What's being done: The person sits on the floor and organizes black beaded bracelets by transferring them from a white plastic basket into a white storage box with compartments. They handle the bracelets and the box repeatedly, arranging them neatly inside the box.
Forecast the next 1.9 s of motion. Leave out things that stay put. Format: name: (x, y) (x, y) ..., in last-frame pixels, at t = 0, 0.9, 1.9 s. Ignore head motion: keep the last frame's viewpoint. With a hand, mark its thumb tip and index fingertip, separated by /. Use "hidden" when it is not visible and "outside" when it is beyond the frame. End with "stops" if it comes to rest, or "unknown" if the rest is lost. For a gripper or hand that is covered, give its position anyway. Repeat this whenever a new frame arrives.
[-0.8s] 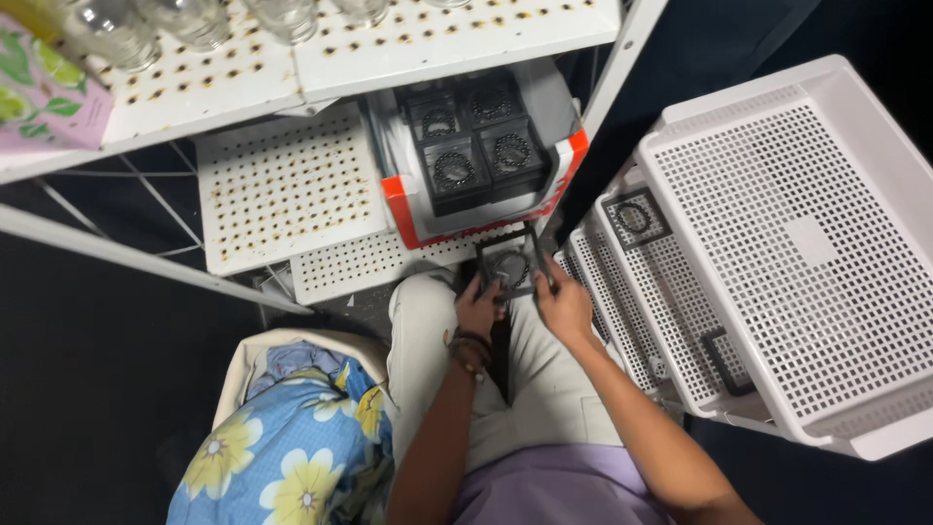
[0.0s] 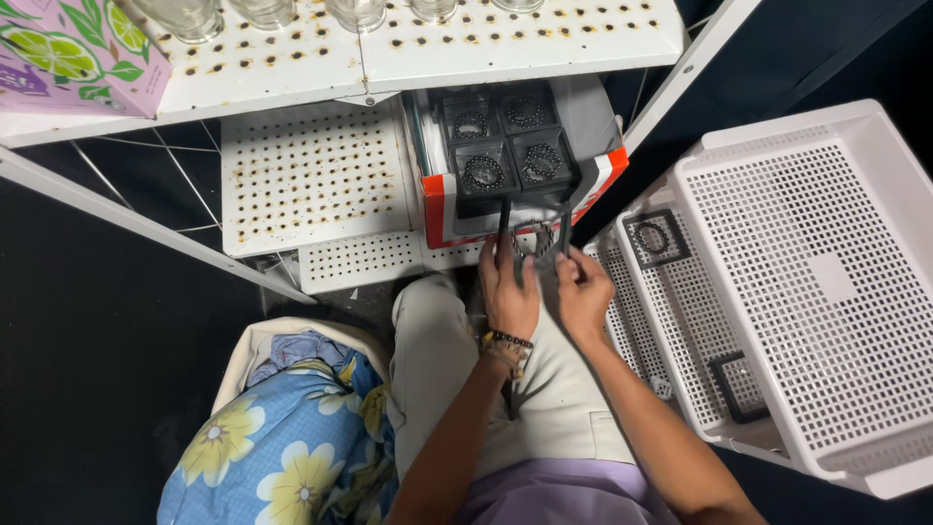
black square bracelet case: (535, 238) (516, 138) (534, 129)
left hand: (525, 263)/(505, 238) (513, 132)/(505, 116) (528, 294)/(531, 285)
right hand: (562, 266)/(569, 257) (525, 134)/(529, 134) (516, 305)/(519, 310)

